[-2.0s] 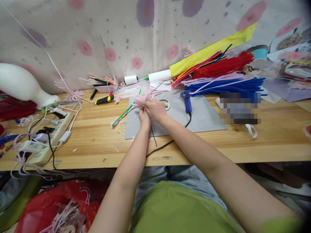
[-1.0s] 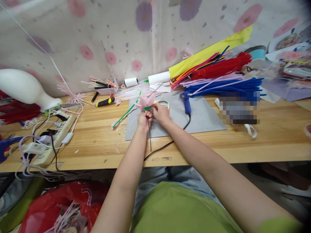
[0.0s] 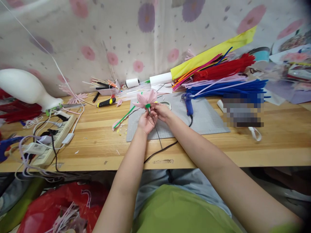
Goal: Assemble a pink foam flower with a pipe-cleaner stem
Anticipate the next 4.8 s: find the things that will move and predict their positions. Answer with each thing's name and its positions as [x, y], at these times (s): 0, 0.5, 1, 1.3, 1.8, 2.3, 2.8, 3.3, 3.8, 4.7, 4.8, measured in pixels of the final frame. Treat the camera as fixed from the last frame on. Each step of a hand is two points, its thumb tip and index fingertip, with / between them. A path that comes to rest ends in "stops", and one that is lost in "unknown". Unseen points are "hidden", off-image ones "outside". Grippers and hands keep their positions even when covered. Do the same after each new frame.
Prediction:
left hand: [149, 110]/[152, 109] [151, 107]/[152, 111] [153, 105]/[154, 110] [150, 100]/[152, 106] [151, 105]/[152, 109] [151, 109]/[152, 110] [152, 110]/[153, 112] [154, 108]/[153, 111] [148, 103]/[150, 108] stops

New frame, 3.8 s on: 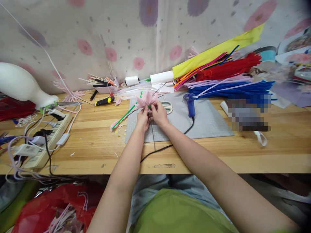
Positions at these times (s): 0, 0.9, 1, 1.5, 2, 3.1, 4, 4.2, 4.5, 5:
pink flower with wire stem: [147, 101] [150, 100] [149, 101] [143, 102] [141, 102] [143, 103] stops
blue hot glue gun: [190, 102] [190, 102] [190, 102] [190, 102] [190, 102] [166, 107] stops
left hand: [149, 103]/[150, 108] [150, 105]/[154, 110] [149, 104]/[153, 111] [143, 106]/[148, 109] [139, 107]/[144, 109] [142, 108]/[149, 111] [143, 108]/[146, 113] [143, 108]/[147, 113] stops

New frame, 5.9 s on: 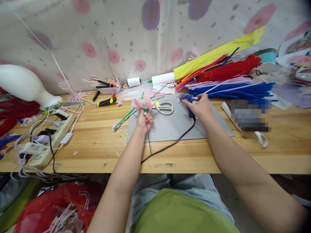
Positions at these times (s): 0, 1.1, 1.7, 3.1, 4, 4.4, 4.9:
pink flower with wire stem: [144, 104] [143, 104] [144, 104] [146, 103] [145, 102] [148, 102] [150, 101]
left hand: [142, 109]/[149, 110] [144, 109]/[148, 112] [145, 108]/[147, 115] [145, 107]/[148, 113] [146, 107]/[154, 110] [146, 107]/[155, 114] [156, 110]/[155, 112]
right hand: [185, 100]/[196, 96] [147, 107]/[148, 109] [148, 108]/[149, 109] [148, 108]/[156, 105] [148, 106]/[160, 98] [149, 106]/[163, 95] [152, 106]/[166, 95]

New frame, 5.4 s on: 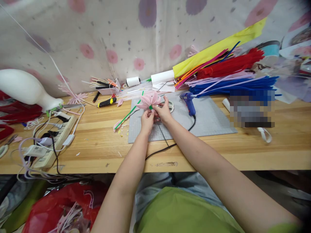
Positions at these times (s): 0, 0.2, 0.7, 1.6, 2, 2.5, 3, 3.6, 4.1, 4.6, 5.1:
pink flower with wire stem: [150, 101] [150, 101] [150, 101] [148, 102] [147, 104] [146, 105] [146, 104] [145, 101] [140, 100] [134, 102] [125, 103]
left hand: [156, 109]/[155, 112] [156, 109]/[155, 111] [155, 108]/[154, 111] [149, 108]/[153, 111] [149, 107]/[152, 112] [149, 108]/[151, 111] [148, 108]/[150, 111] [145, 107]/[149, 111] [140, 105]/[142, 110] [135, 107]/[137, 112] [126, 108]/[128, 113]
right hand: [152, 106]/[164, 95] [152, 106]/[164, 95] [152, 105]/[164, 94] [152, 106]/[161, 96] [149, 108]/[162, 93] [147, 108]/[160, 91] [147, 108]/[160, 91] [150, 107]/[161, 91] [152, 105]/[159, 92] [156, 109]/[157, 101] [156, 109]/[153, 109]

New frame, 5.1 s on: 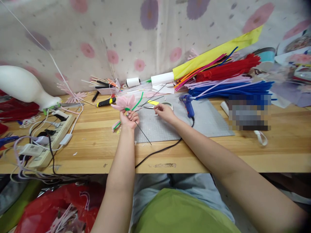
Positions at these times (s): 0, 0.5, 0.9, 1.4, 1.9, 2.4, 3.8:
pink flower with wire stem: [124, 104] [110, 106] [112, 106] [111, 104] [142, 104] [145, 103] [146, 101]
green pipe cleaner: [135, 107] [132, 112] [135, 110] [147, 107] [151, 119] stops
left hand: [126, 108]/[128, 113] [112, 110]/[114, 116] [113, 110]/[116, 116] [113, 108]/[116, 115] [141, 108]/[143, 111] [144, 107]/[149, 113] [148, 110]/[144, 114]
right hand: [155, 110]/[153, 110] [133, 110]/[129, 109] [129, 112]/[129, 111] [140, 109]/[138, 109] [147, 109]/[146, 110] [150, 111]/[149, 109] [151, 110]/[149, 110]

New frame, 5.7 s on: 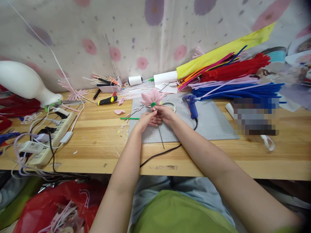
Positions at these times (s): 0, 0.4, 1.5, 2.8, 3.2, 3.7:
pink flower with wire stem: [153, 99] [150, 101] [143, 102] stops
left hand: [157, 108]/[158, 116] [151, 106]/[150, 113] [143, 107]/[145, 108] [140, 108]/[143, 104] [141, 108]/[146, 105] [142, 108]/[146, 106]

